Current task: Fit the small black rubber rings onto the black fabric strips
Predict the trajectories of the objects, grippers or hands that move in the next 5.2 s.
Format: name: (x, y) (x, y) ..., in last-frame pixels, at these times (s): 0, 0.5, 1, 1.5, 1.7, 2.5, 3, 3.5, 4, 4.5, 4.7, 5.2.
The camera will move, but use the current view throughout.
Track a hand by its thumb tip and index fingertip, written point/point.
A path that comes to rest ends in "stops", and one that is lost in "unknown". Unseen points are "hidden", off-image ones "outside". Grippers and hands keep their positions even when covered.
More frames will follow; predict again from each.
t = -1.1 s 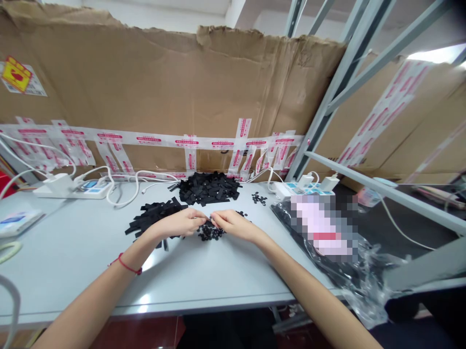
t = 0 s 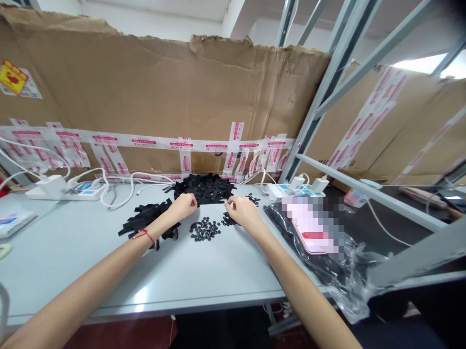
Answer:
black fabric strip: hidden hidden (206, 187) (208, 204) (207, 212) (207, 212) (210, 211) (202, 220) hidden hidden hidden hidden
black fabric strip: hidden hidden hidden hidden hidden hidden hidden hidden hidden (197, 199) (215, 211) (210, 213)
left hand: (193, 205)/(195, 207) (194, 202)/(195, 205) (202, 186)/(200, 187) (203, 202)/(203, 200) (207, 213)/(205, 219) (209, 208)/(203, 222) (209, 209)/(203, 223) (199, 221)/(192, 229) (185, 198)/(185, 200) (195, 198)/(197, 200) (205, 207)/(208, 209) (210, 210)/(211, 216)
right hand: (228, 204)/(227, 208) (225, 205)/(224, 209) (212, 204)/(211, 186) (210, 206)/(210, 211) (209, 211)/(210, 219) (206, 209)/(212, 220) (211, 203)/(217, 216) (206, 213)/(213, 225) (231, 207)/(230, 213) (219, 203)/(221, 205) (219, 192)/(217, 199) (213, 209)/(212, 210)

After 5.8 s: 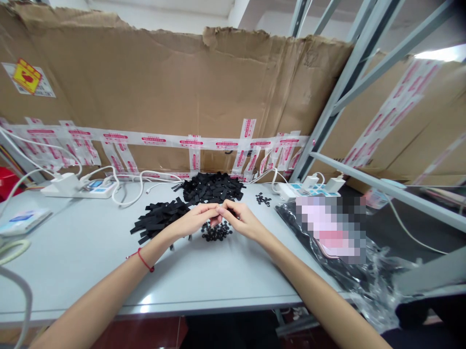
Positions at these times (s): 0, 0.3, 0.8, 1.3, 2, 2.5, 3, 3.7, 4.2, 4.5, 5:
black fabric strip: (224, 208) (221, 209) (220, 209) (217, 212) (210, 212) hidden hidden hidden hidden hidden hidden
black fabric strip: hidden hidden hidden hidden hidden hidden hidden hidden hidden (198, 186) (223, 197)
left hand: (221, 210)/(218, 223) (222, 207)/(218, 220) (221, 209)/(216, 221) (216, 208)/(206, 214) (207, 207)/(205, 216) (191, 196)/(192, 197) (200, 196)/(201, 201) (200, 198)/(202, 199) (197, 192)/(203, 190) (196, 184)/(200, 183) (223, 197)/(226, 193)
right hand: (218, 210)/(221, 220) (223, 205)/(226, 217) (220, 206)/(224, 220) (219, 206)/(228, 218) (225, 205)/(226, 218) (245, 209)/(245, 211) (241, 204)/(245, 210) (237, 206)/(240, 212) (237, 205)/(239, 211) (236, 204)/(238, 210) (233, 193)/(223, 203)

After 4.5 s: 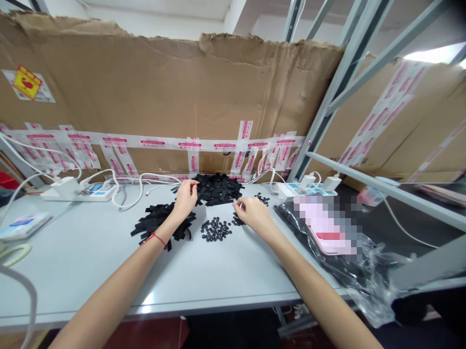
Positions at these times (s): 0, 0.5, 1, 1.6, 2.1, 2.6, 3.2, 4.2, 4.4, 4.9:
black fabric strip: (197, 187) (222, 198) (223, 203) (220, 198) (223, 206) (227, 204) (224, 208) (217, 219) (215, 220) (212, 225)
left hand: (195, 186)/(199, 185) (222, 198)/(224, 194) (221, 194)/(217, 192) (213, 191)/(211, 189) (224, 206)/(220, 214) (223, 204)/(219, 218) (224, 208)/(222, 220) (214, 219)/(203, 222) (215, 222)/(203, 224) (211, 225)/(206, 237)
right hand: (235, 204)/(237, 211) (232, 194)/(222, 204) (225, 201)/(224, 201) (227, 204)/(229, 211) (224, 205)/(225, 213) (224, 206)/(223, 204) (227, 209)/(229, 218) (216, 212)/(226, 222) (215, 215)/(225, 225) (214, 218)/(223, 230)

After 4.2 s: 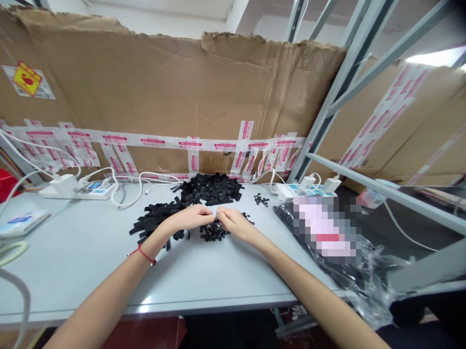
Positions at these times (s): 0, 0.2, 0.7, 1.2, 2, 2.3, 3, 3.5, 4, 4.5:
black fabric strip: (216, 219) (214, 220) (210, 225) (177, 207) hidden hidden hidden hidden hidden hidden
black fabric strip: hidden hidden hidden hidden hidden hidden hidden (184, 198) (217, 201) (221, 208)
left hand: (213, 219)/(202, 222) (214, 223)/(202, 224) (210, 225)/(205, 237) (172, 208)/(167, 210) (182, 209)/(182, 200) (182, 203)/(184, 202) (181, 203)/(183, 196) (184, 201)/(182, 198) (219, 209)/(216, 197) (224, 217)/(221, 212)
right hand: (215, 212)/(224, 222) (214, 215)/(224, 226) (213, 218)/(222, 230) (236, 206)/(237, 210) (239, 205)/(241, 210) (238, 205)/(240, 210) (237, 206)/(239, 212) (237, 207)/(238, 213) (222, 204)/(215, 195) (220, 206)/(223, 203)

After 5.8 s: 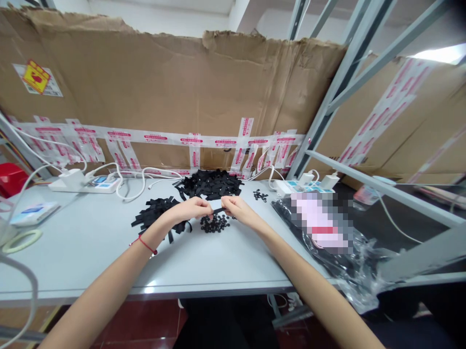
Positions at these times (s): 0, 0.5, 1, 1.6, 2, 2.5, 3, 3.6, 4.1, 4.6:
black fabric strip: (217, 210) (184, 205) hidden hidden hidden hidden hidden hidden hidden hidden
black fabric strip: hidden hidden hidden hidden hidden (199, 194) (213, 208) (216, 206) (210, 216) (212, 217)
left hand: (214, 214)/(210, 220) (180, 206)/(182, 210) (188, 194)/(181, 197) (180, 195)/(177, 198) (172, 198)/(169, 199) (199, 194)/(194, 194) (217, 207)/(215, 205) (222, 208)/(218, 212) (216, 211)/(212, 215) (216, 214)/(213, 219)
right hand: (219, 201)/(228, 209) (231, 204)/(234, 209) (240, 208)/(243, 207) (243, 209)/(246, 207) (244, 204)/(247, 204) (224, 197)/(222, 188) (220, 201)/(220, 198) (220, 209)/(225, 217) (216, 208)/(222, 218) (215, 208)/(223, 221)

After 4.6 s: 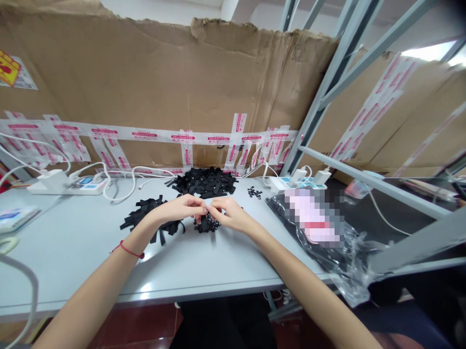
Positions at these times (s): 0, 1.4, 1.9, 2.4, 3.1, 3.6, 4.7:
black fabric strip: hidden hidden hidden (191, 185) (215, 200) (210, 195) (211, 199)
left hand: (209, 214)/(206, 218) (205, 217)/(203, 222) (180, 188)/(175, 190) (191, 185)/(191, 186) (207, 195)/(201, 201) (209, 190)/(196, 198) (218, 200)/(211, 206)
right hand: (208, 208)/(216, 220) (210, 212)/(216, 222) (234, 197)/(234, 202) (229, 195)/(228, 192) (218, 192)/(221, 197) (215, 201)/(220, 195) (213, 196)/(216, 210)

